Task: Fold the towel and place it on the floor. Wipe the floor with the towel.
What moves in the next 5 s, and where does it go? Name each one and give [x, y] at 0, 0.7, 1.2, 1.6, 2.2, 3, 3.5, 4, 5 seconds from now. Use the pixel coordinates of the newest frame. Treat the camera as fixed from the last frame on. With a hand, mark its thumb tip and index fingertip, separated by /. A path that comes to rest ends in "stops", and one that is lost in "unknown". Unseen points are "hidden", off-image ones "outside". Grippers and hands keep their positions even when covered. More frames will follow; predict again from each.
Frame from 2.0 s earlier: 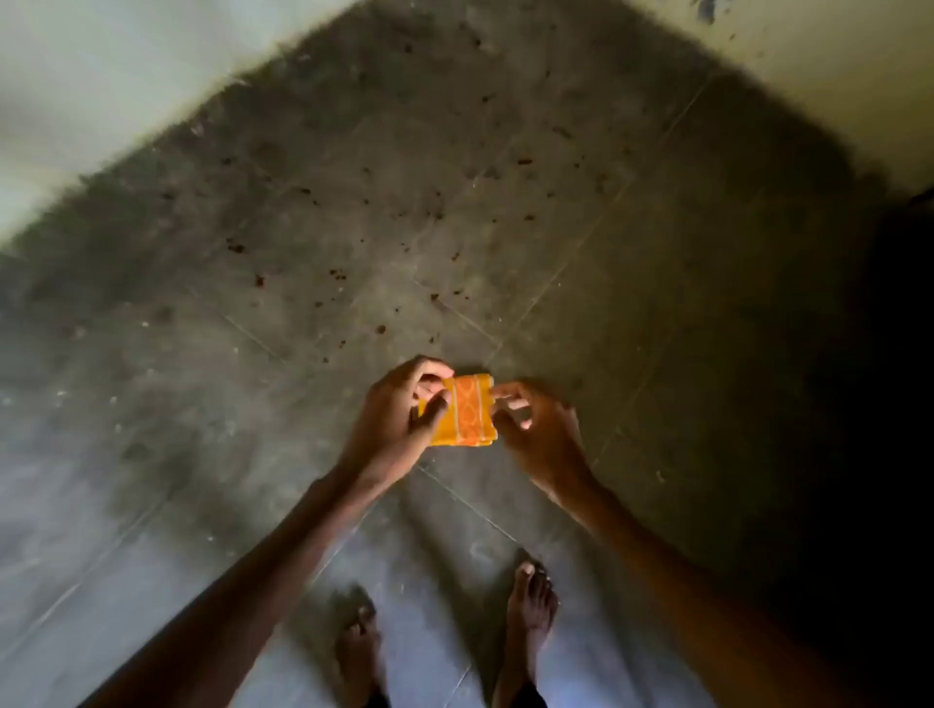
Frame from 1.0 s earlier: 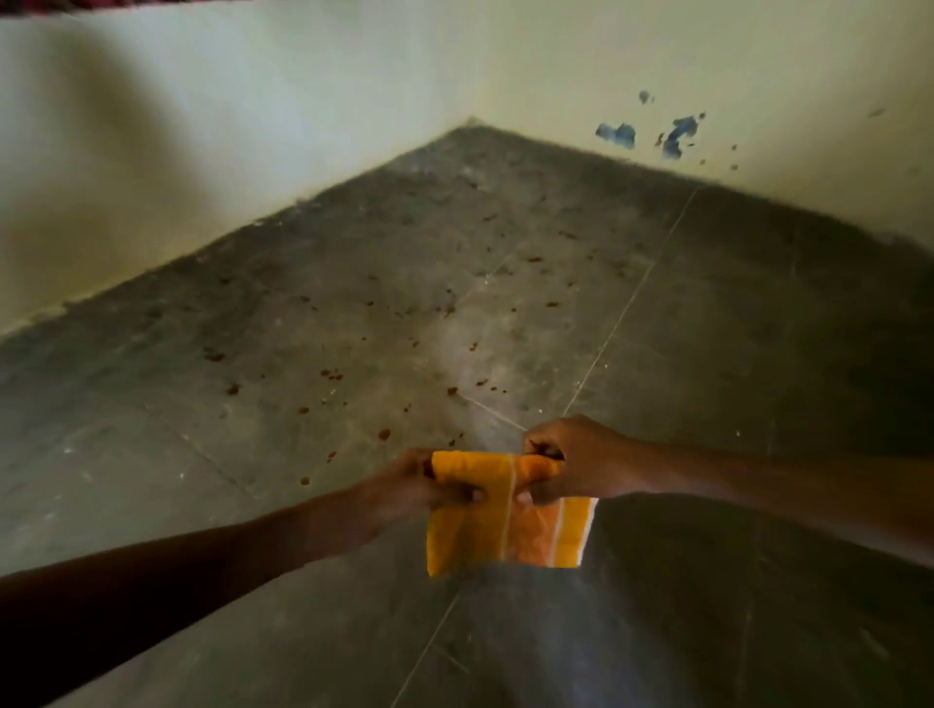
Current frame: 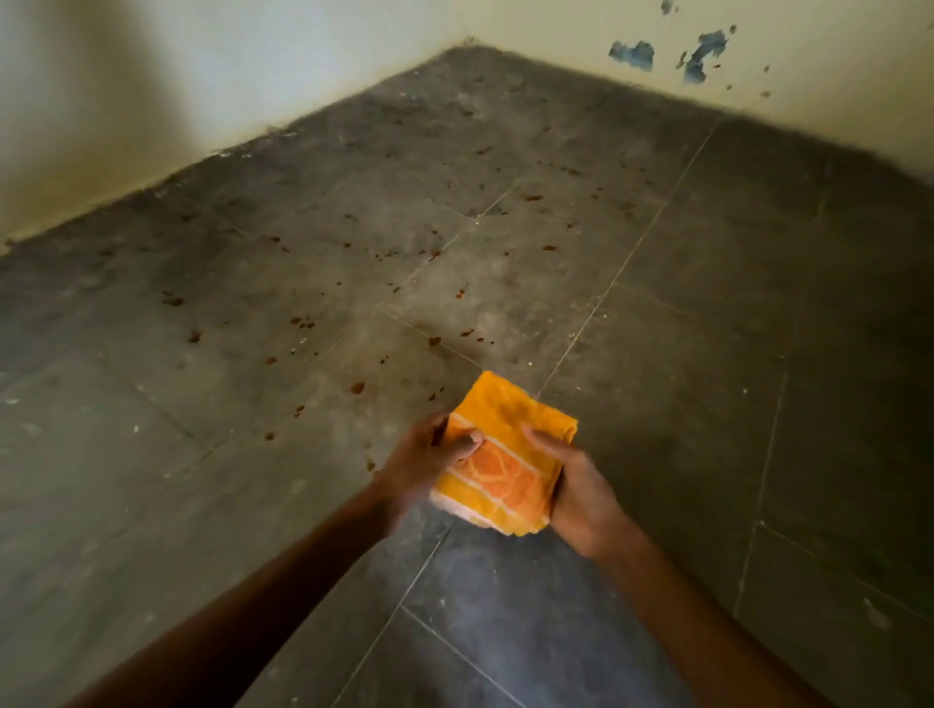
orange striped towel: [504, 454] [475, 446] [453, 469] [408, 448] [328, 351] [342, 383] [320, 326] [237, 297] [126, 303]
left hand: [482, 438]/[479, 438] [365, 488]/[320, 431] [335, 523]/[302, 455] [240, 494]/[233, 449] [187, 437]/[178, 406] [190, 432]/[183, 392] [179, 446]/[168, 403] [95, 355]/[84, 332] [77, 341]/[27, 318]
right hand: [513, 433]/[496, 427] [417, 467]/[445, 416] [424, 490]/[412, 442] [389, 475]/[363, 434] [285, 395]/[276, 355] [305, 397]/[311, 356] [283, 343]/[289, 308] [201, 313]/[205, 285] [96, 323]/[83, 287]

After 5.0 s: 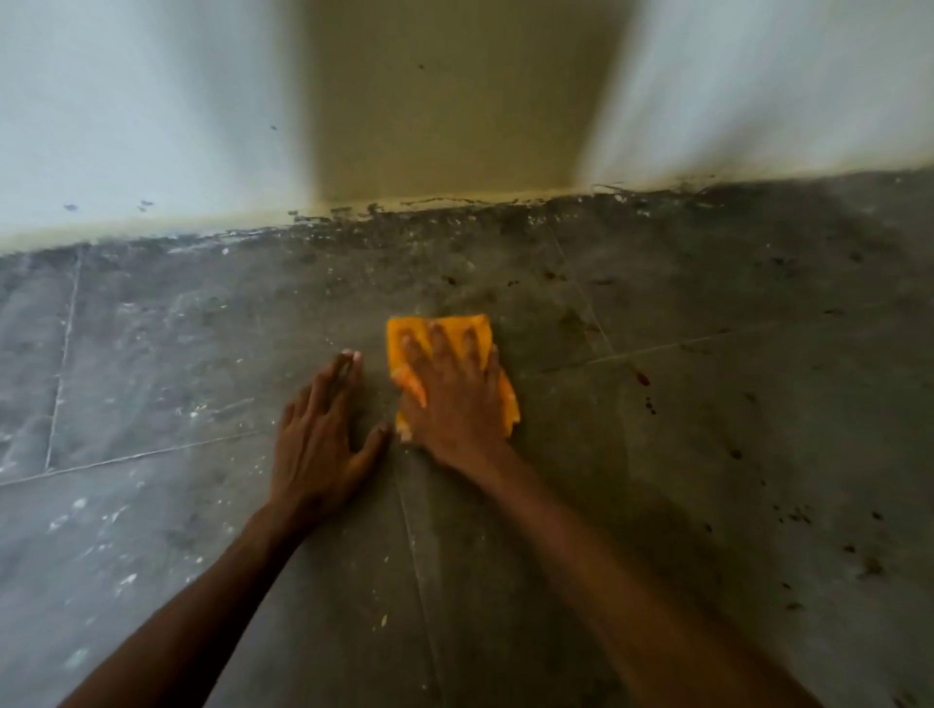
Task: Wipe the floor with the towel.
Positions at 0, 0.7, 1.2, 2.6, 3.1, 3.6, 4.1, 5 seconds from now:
orange striped towel: [450, 378] [537, 265] [490, 285] outside outside outside [895, 585] [808, 453]
left hand: [386, 423]/[355, 355] [359, 360]/[334, 309] [359, 352]/[333, 304] [717, 706]/[699, 646] outside/[778, 684] outside/[746, 638] outside/[716, 565] [655, 490]/[632, 422]
right hand: [409, 389]/[420, 331] [506, 257]/[527, 225] [450, 286]/[467, 245] outside outside outside [859, 586]/[833, 518] [771, 452]/[762, 411]

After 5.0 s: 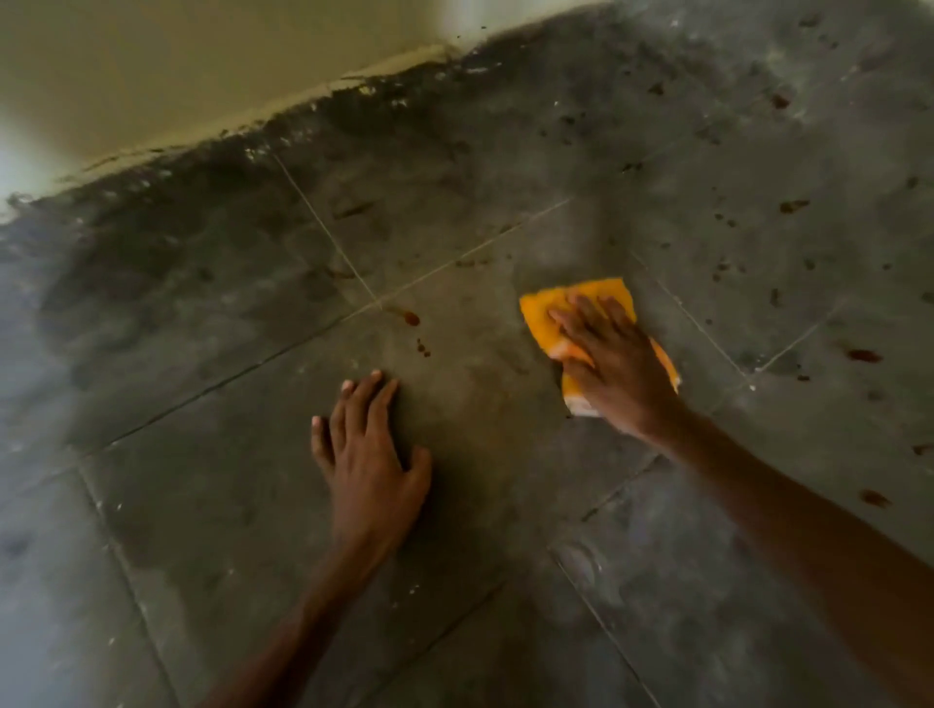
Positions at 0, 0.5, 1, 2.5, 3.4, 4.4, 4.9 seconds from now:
orange striped towel: [598, 346] [477, 271] [386, 271] [487, 267] [529, 266] [596, 422] [814, 485]
left hand: [423, 450]/[393, 380] [386, 409]/[311, 342] [343, 393]/[249, 312] [349, 418]/[301, 323] [436, 385]/[413, 277] [534, 434]/[510, 356] [718, 526]/[720, 427]
right hand: [562, 356]/[552, 312] [435, 287]/[434, 243] [343, 292]/[333, 235] [458, 282]/[449, 229] [496, 269]/[497, 224] [557, 441]/[555, 379] [780, 470]/[797, 428]

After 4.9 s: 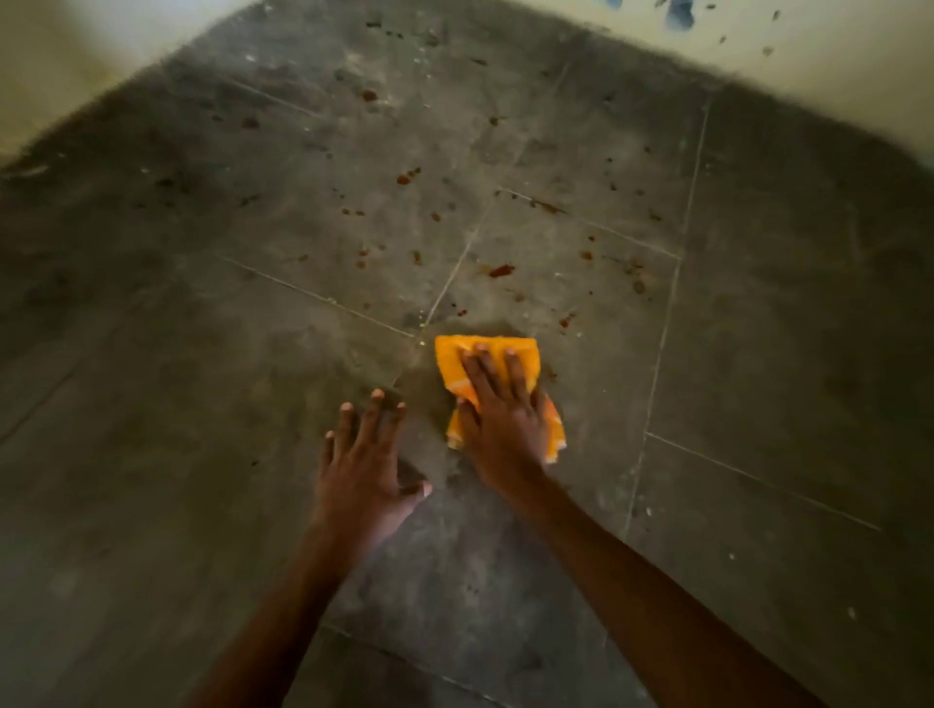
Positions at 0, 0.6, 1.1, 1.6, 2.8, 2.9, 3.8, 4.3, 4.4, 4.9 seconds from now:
orange striped towel: [498, 397] [520, 491] [556, 451] [550, 408] [489, 326] [499, 347] [505, 243] [479, 249] [433, 226] [355, 236]
left hand: [435, 479]/[399, 395] [432, 479]/[389, 393] [425, 407]/[411, 368] [424, 395]/[383, 317] [434, 419]/[389, 338] [432, 408]/[389, 332] [417, 355]/[381, 305] [349, 303]/[280, 264] [342, 305]/[275, 260] [313, 327]/[232, 280]
right hand: [464, 401]/[471, 358] [507, 539]/[474, 479] [533, 470]/[523, 418] [529, 419]/[510, 380] [460, 346]/[454, 303] [484, 380]/[467, 329] [480, 256]/[474, 220] [458, 264]/[446, 228] [404, 235]/[399, 205] [326, 259]/[312, 219]

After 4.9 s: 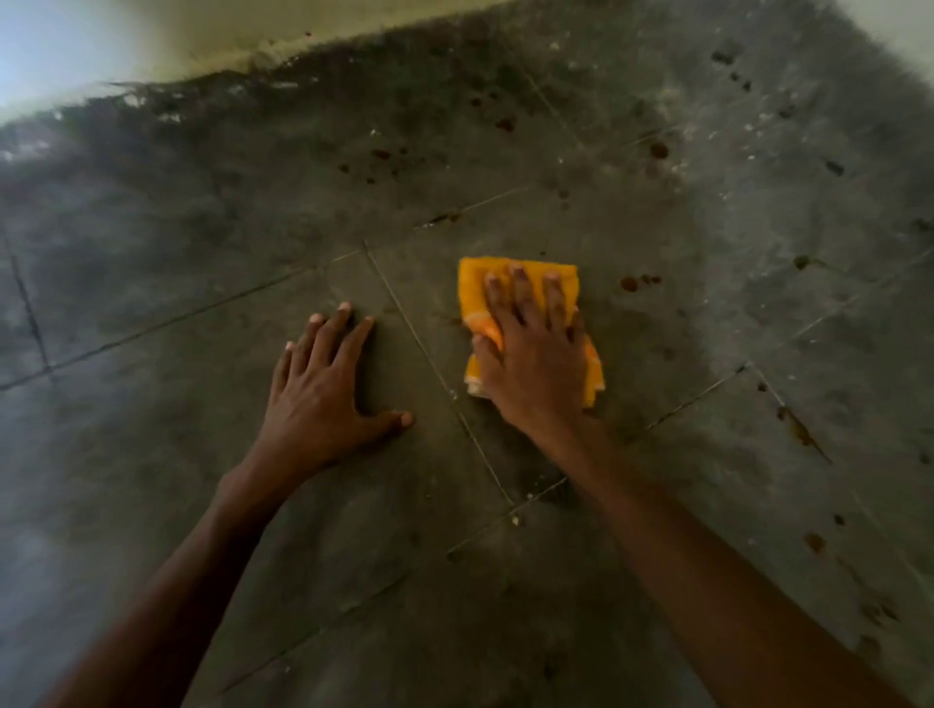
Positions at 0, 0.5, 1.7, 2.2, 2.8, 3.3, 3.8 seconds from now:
orange striped towel: [528, 328] [474, 299] [421, 337] [422, 255] [436, 169] [449, 216] [524, 228]
left hand: [413, 416]/[369, 310] [388, 416]/[369, 308] [308, 364]/[265, 232] [305, 357]/[271, 218] [298, 319]/[283, 192] [313, 316]/[300, 218] [435, 393]/[387, 278]
right hand: [480, 337]/[496, 280] [428, 314]/[445, 257] [402, 382]/[373, 313] [395, 275]/[384, 219] [402, 178]/[402, 125] [412, 224]/[412, 180] [488, 228]/[496, 189]

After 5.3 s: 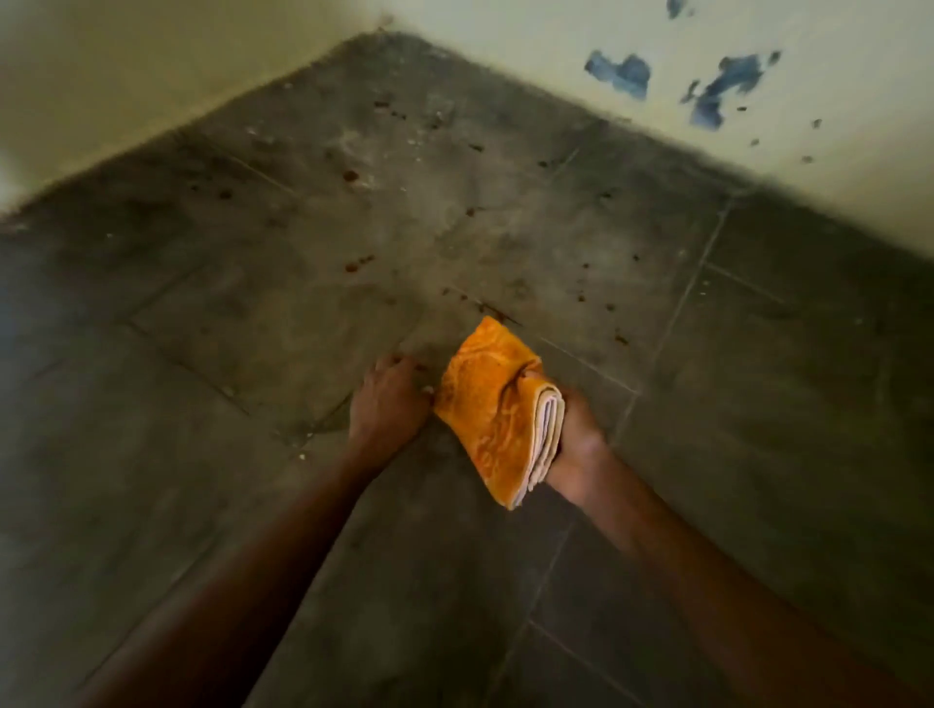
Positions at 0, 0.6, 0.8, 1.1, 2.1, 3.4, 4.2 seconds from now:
orange striped towel: [501, 410] [541, 383] [544, 323] [574, 347] [530, 330] [486, 292] [435, 325]
left hand: [428, 392]/[422, 370] [458, 375]/[438, 313] [453, 383]/[441, 310] [457, 377]/[441, 309] [437, 354]/[430, 318] [357, 320]/[319, 273] [357, 321]/[318, 279]
right hand: [537, 376]/[498, 381] [485, 386]/[495, 340] [500, 319]/[507, 288] [525, 345]/[535, 305] [484, 338]/[494, 295] [448, 302]/[449, 270] [400, 332]/[394, 299]

